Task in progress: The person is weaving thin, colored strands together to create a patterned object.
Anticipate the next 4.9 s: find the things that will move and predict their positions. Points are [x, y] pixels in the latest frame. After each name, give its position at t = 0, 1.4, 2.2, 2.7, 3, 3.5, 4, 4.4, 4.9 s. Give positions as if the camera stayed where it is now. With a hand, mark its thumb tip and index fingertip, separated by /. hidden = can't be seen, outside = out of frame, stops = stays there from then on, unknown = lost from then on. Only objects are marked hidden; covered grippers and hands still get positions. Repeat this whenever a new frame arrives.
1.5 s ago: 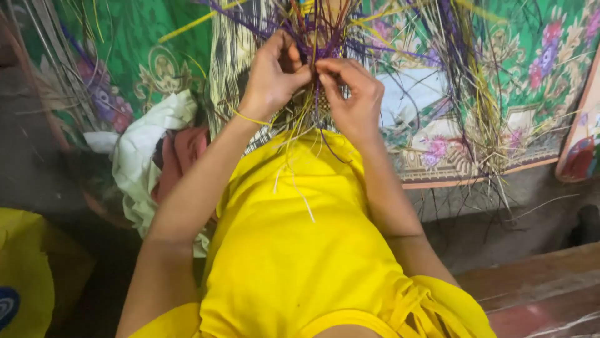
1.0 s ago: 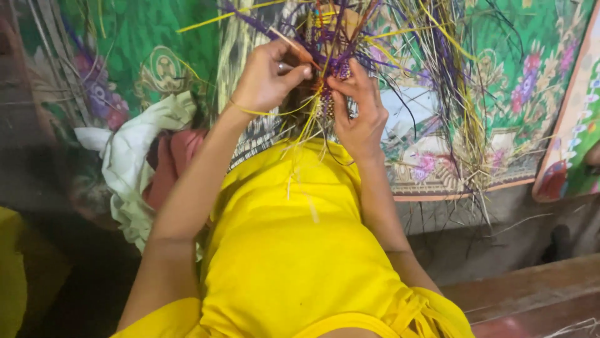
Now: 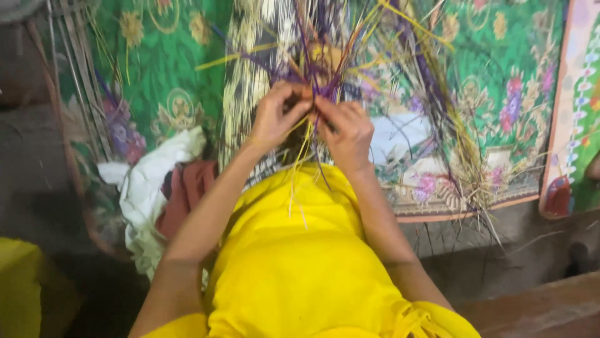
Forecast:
woven piece with purple, yellow and orange strands: [316, 99] [318, 99] [321, 104] [322, 103] [321, 102] [327, 103] stops
left hand: [313, 104]/[310, 96] [317, 109]/[313, 104] [314, 108]/[314, 105] [304, 106]/[316, 100] [313, 100]/[314, 101] [322, 101]/[312, 99] [326, 111]/[318, 109] [319, 103]/[319, 102] [321, 102]/[322, 98]
right hand: [316, 114]/[317, 103] [325, 107]/[323, 102] [335, 119]/[325, 114] [319, 108]/[323, 101] [326, 114]/[318, 110] [332, 101]/[337, 98] [331, 96]/[335, 94] [332, 108]/[335, 106] [336, 108]/[343, 118]

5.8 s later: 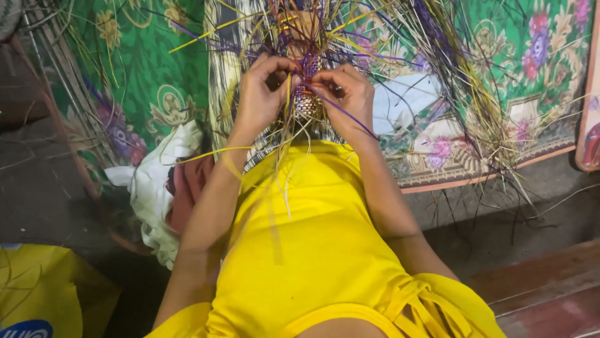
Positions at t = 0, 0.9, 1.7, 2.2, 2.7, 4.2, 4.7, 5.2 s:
left hand: [300, 77]/[296, 71] [304, 78]/[292, 67] [295, 81]/[282, 66] [297, 79]/[277, 63] [289, 78]/[272, 61] [307, 95]/[302, 82] [288, 71]/[290, 73] [284, 74]/[280, 78]
right hand: [314, 84]/[312, 80] [324, 84]/[334, 65] [302, 70]/[298, 67] [576, 39]/[513, 0] [290, 99]/[284, 80] [308, 75]/[317, 75] [320, 95]/[323, 86] [303, 99]/[314, 95]

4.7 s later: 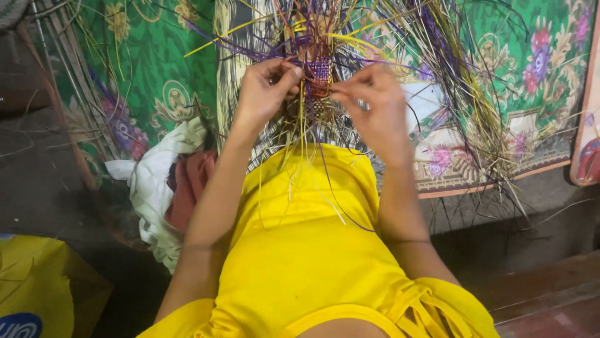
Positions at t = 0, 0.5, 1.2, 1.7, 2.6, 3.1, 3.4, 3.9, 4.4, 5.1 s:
left hand: [299, 72]/[301, 74] [294, 75]/[291, 78] [289, 77]/[286, 77] [293, 78]/[284, 82] [243, 89]/[235, 91] [305, 89]/[305, 81] [291, 61]/[282, 53] [304, 90]/[302, 87] [306, 88]/[307, 83] [289, 69]/[291, 67]
right hand: [331, 97]/[334, 88] [314, 101]/[325, 97] [318, 95]/[322, 93] [331, 87]/[332, 91] [317, 85]/[313, 75] [324, 91]/[323, 78] [316, 86]/[315, 75] stops

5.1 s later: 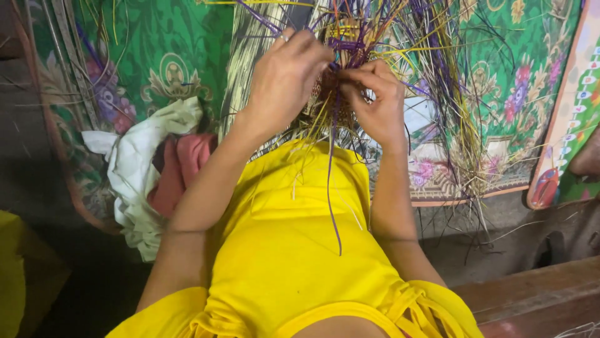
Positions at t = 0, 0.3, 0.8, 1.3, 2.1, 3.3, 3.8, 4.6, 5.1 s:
left hand: [324, 61]/[327, 59] [316, 52]/[305, 52] [327, 76]/[333, 73] [330, 87]/[337, 74] [331, 72]/[326, 74] [330, 75]/[327, 79] [330, 80]/[331, 77] [327, 77]/[326, 76] [326, 85]/[323, 83]
right hand: [343, 85]/[341, 73] [317, 81]/[331, 68] [358, 80]/[359, 80] [359, 93]/[359, 96] [341, 106]/[343, 110] [363, 73]/[360, 79] [320, 117]/[330, 97] [313, 117]/[318, 92] [327, 117]/[331, 103]

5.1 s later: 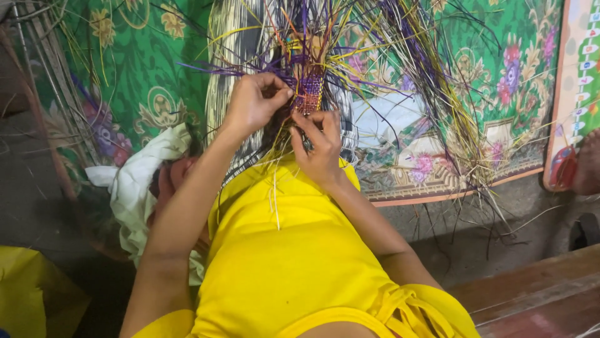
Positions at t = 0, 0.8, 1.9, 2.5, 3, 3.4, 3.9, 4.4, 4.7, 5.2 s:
woven piece with purple, yellow and orange strands: [307, 89] [298, 111] [319, 113] [327, 109] [320, 108] [320, 108] [319, 111] [314, 114] [314, 117] [317, 106]
left hand: [291, 97]/[289, 96] [285, 126]/[282, 125] [309, 122]/[309, 123] [317, 118]/[317, 117] [304, 122]/[305, 119] [305, 118]/[305, 112] [305, 121]/[303, 120] [297, 117]/[295, 120] [297, 123]/[294, 124] [303, 123]/[297, 120]
right hand: [293, 127]/[293, 114] [292, 149]/[300, 130] [311, 135]/[310, 133] [316, 121]/[319, 123] [320, 129]/[326, 126] [307, 136]/[306, 131] [324, 130]/[321, 129] [310, 135]/[307, 132] [319, 132]/[316, 131] [331, 121]/[338, 124]

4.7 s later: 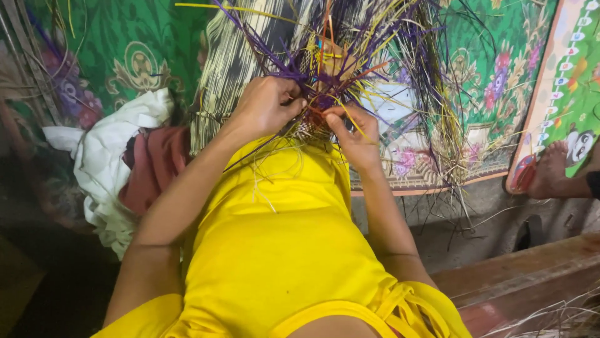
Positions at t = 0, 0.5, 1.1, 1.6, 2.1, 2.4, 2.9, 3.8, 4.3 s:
woven piece with purple, yellow and orange strands: [322, 100] [326, 87] [331, 83] [342, 80] [342, 72] [344, 72] [344, 77] stops
left hand: [303, 103]/[299, 104] [310, 104]/[303, 100] [315, 97]/[309, 93] [327, 92]/[324, 90] [334, 84]/[333, 88] [329, 89]/[330, 92] [332, 88]/[327, 86] [324, 91]/[316, 96] [326, 91]/[320, 91]
right hand: [327, 116]/[324, 114] [339, 106]/[346, 110] [326, 114]/[316, 117] [333, 108]/[324, 97] [344, 70]/[341, 68] [350, 79]/[350, 71] [331, 95]/[332, 98] [339, 63]/[340, 58] [337, 93]/[339, 84]

